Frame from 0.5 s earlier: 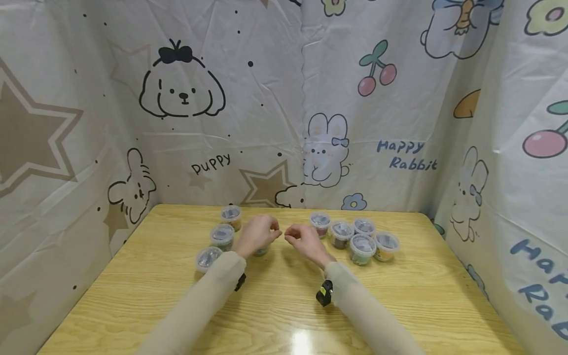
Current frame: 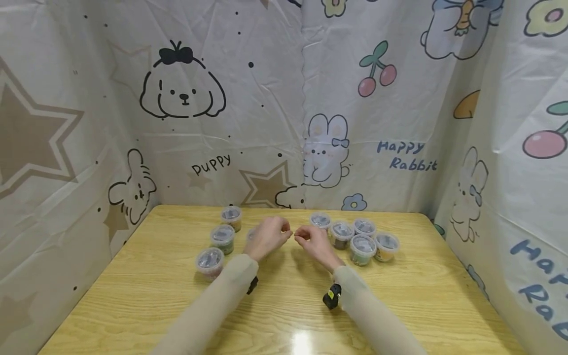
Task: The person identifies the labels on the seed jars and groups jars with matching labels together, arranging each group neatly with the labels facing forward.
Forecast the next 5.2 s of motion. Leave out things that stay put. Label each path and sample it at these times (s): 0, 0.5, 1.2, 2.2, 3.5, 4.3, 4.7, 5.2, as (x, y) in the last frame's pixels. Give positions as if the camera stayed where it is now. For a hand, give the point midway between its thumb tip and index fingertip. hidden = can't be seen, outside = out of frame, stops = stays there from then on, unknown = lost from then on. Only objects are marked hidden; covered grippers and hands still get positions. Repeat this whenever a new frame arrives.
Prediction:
clear seed jar with purple label: (320, 223) (320, 223) (320, 225) (308, 219) (301, 225) (298, 226) stops
left hand: (289, 231) (304, 228) (313, 224) (307, 225) (299, 215) (296, 214) (295, 216) (291, 216)
right hand: (294, 235) (309, 226) (319, 223) (310, 224) (307, 219) (304, 214) (299, 217) (300, 217)

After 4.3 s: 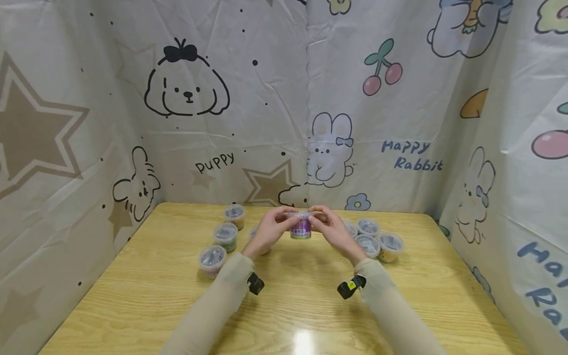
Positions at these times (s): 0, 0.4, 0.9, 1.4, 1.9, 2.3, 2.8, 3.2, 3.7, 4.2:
clear seed jar with purple label: (301, 225) (298, 226) (299, 227) (294, 226) (294, 225) (294, 226) (291, 227) (284, 228) (272, 230) (263, 238)
left hand: (299, 213) (298, 215) (294, 215) (290, 215) (290, 216) (289, 217) (286, 218) (278, 222) (266, 228) (256, 237)
right hand: (307, 213) (302, 216) (303, 216) (301, 215) (298, 217) (299, 218) (296, 219) (288, 220) (278, 227) (270, 236)

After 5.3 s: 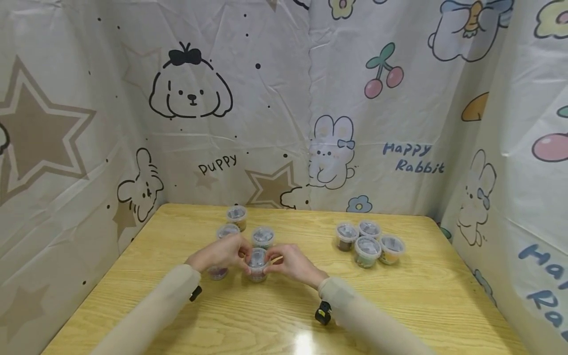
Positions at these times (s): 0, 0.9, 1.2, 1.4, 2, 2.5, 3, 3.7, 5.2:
clear seed jar with teal-green label: (367, 251) (367, 251) (367, 251) (367, 251) (367, 251) (366, 252) (366, 252) (366, 252) (343, 251)
left hand: (249, 265) (249, 267) (254, 254) (259, 241) (296, 234) (331, 236) (341, 242) (357, 248) (337, 250)
right hand: (264, 265) (263, 265) (270, 254) (279, 249) (308, 242) (335, 239) (365, 240) (369, 252) (343, 252)

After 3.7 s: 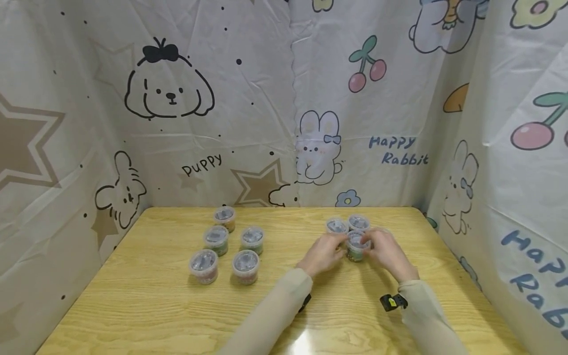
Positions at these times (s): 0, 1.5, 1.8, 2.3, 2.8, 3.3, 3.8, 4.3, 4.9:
clear seed jar with teal-green label: (357, 247) (334, 247) (326, 245) (314, 239) (304, 232) (296, 224) (292, 222) stops
left hand: (347, 243) (328, 247) (320, 244) (310, 238) (301, 227) (291, 217) (285, 215) stops
right hand: (359, 246) (334, 248) (328, 246) (318, 239) (309, 227) (302, 215) (297, 212) stops

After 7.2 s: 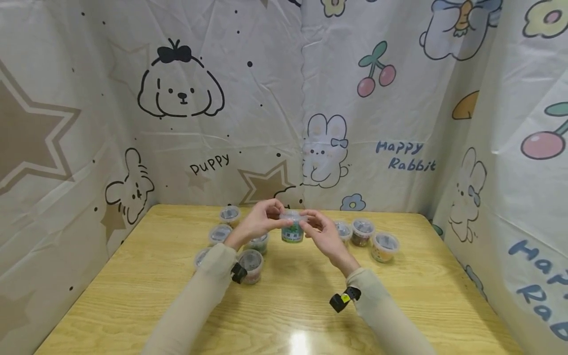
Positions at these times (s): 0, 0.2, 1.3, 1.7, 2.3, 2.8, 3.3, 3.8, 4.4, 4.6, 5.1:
clear seed jar with teal-green label: (292, 228) (292, 228) (289, 231) (289, 236) (287, 239) (287, 243) stops
left hand: (288, 219) (287, 220) (285, 231) (282, 237) (282, 238) (281, 241) (280, 242) (282, 233) (306, 228) (316, 229) (332, 231)
right hand: (299, 217) (298, 219) (294, 231) (292, 238) (291, 240) (291, 243) (291, 245) (295, 235) (321, 223) (333, 221) (346, 223)

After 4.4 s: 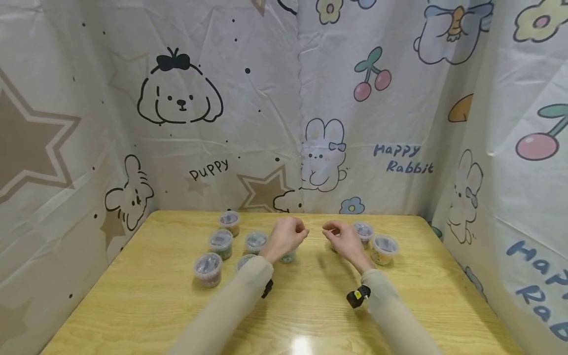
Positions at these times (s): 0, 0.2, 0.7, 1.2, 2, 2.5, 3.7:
clear jar with dark seeds: (339, 237) (339, 237) (340, 237) (339, 238) (332, 242) (330, 237) (312, 228)
left hand: (305, 232) (315, 233) (332, 235) (334, 238) (329, 245) (328, 241) (310, 229)
right hand: (321, 227) (333, 224) (346, 227) (344, 229) (336, 246) (334, 241) (319, 223)

